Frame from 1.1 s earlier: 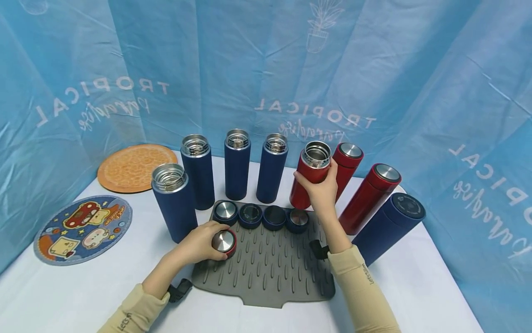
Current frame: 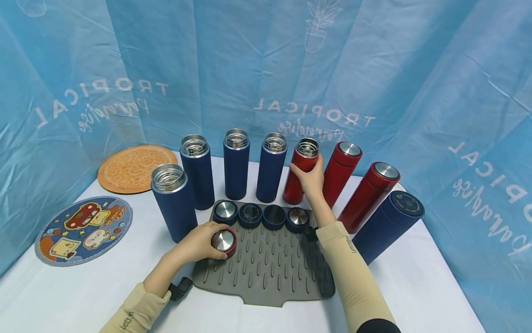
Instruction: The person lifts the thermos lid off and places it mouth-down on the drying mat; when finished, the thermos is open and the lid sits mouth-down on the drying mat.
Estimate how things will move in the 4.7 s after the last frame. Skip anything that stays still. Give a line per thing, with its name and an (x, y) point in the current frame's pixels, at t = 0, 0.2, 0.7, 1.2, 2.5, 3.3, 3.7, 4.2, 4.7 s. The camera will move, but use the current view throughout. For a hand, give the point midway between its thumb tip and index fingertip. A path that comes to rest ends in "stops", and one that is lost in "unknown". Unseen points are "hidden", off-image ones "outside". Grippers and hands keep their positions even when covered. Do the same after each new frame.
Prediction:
matte red thermos: (339, 177) (339, 177) (339, 177) (337, 178) (312, 198) (302, 224) stops
matte red lid with steel top: (348, 154) (348, 154) (348, 154) (348, 154) (281, 171) (251, 220) (251, 220) (253, 220) (250, 214)
left hand: (223, 241) (223, 242) (224, 241) (224, 241) (236, 223) (250, 219) (250, 221) (251, 218) (251, 201)
right hand: (298, 156) (301, 155) (328, 159) (336, 166) (288, 182) (267, 221) stops

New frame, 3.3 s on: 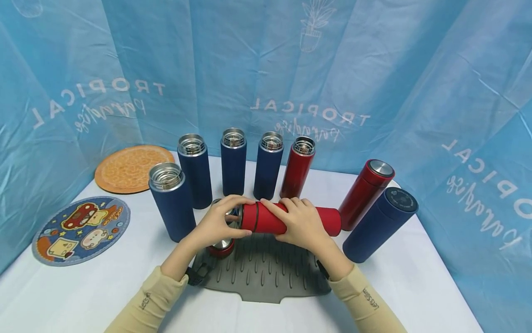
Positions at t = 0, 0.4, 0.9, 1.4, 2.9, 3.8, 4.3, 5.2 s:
left hand: (248, 217) (247, 219) (249, 216) (249, 199) (248, 201) (247, 202) (255, 203) (252, 204)

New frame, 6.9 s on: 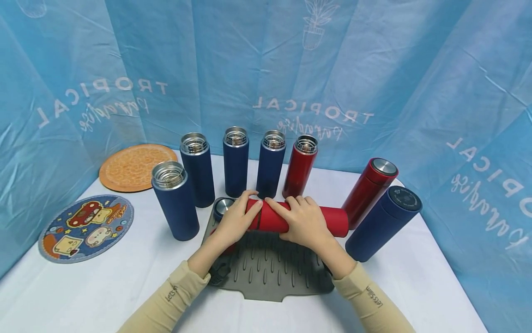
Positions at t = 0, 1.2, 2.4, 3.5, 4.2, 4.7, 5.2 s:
left hand: (255, 198) (255, 201) (251, 203) (250, 217) (247, 209) (250, 217) (248, 210)

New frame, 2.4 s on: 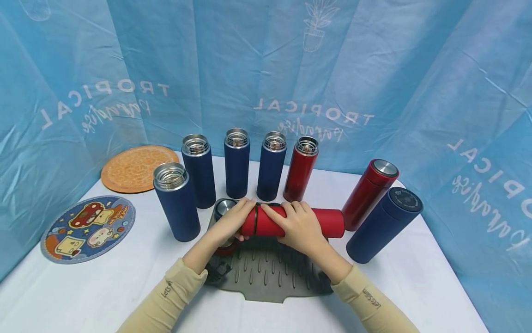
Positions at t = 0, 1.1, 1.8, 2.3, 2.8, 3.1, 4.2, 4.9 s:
matte red thermos: (300, 222) (305, 222) (306, 219) (306, 220) (307, 219) (306, 218) (331, 181) (330, 175)
matte red lid with steel top: (248, 220) (253, 218) (250, 218) (253, 216) (252, 215) (249, 215) (256, 246) (255, 248)
left hand: (252, 204) (251, 218) (248, 210) (251, 218) (249, 211) (243, 205) (253, 245) (253, 248)
right hand: (265, 221) (269, 220) (268, 218) (270, 216) (269, 217) (269, 217) (320, 166) (326, 161)

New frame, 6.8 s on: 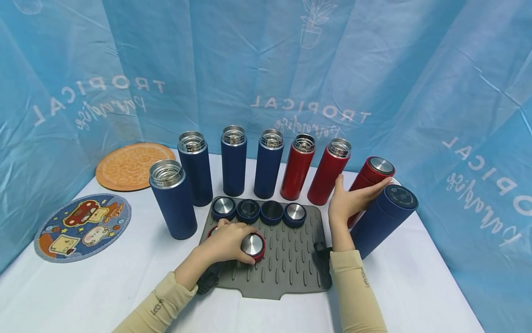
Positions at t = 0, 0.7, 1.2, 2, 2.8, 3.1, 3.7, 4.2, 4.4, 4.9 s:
glossy red thermos with lid: (366, 191) (360, 185) (326, 178) (299, 214) (294, 221) stops
left hand: (250, 245) (251, 245) (252, 246) (249, 205) (248, 215) (248, 214) (252, 195) stops
right hand: (359, 175) (355, 179) (320, 172) (271, 208) (264, 220) (264, 219) (262, 211) stops

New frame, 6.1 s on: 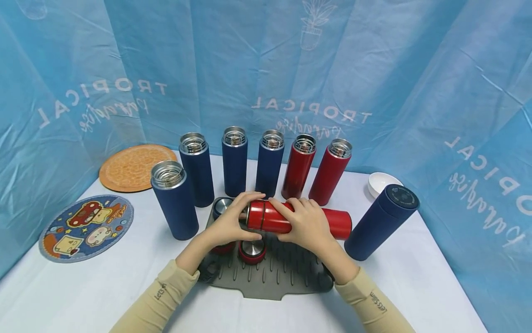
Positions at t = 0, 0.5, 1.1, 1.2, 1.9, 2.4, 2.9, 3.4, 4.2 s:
left hand: (258, 214) (254, 223) (254, 224) (254, 224) (259, 216) (260, 199) (254, 200) stops

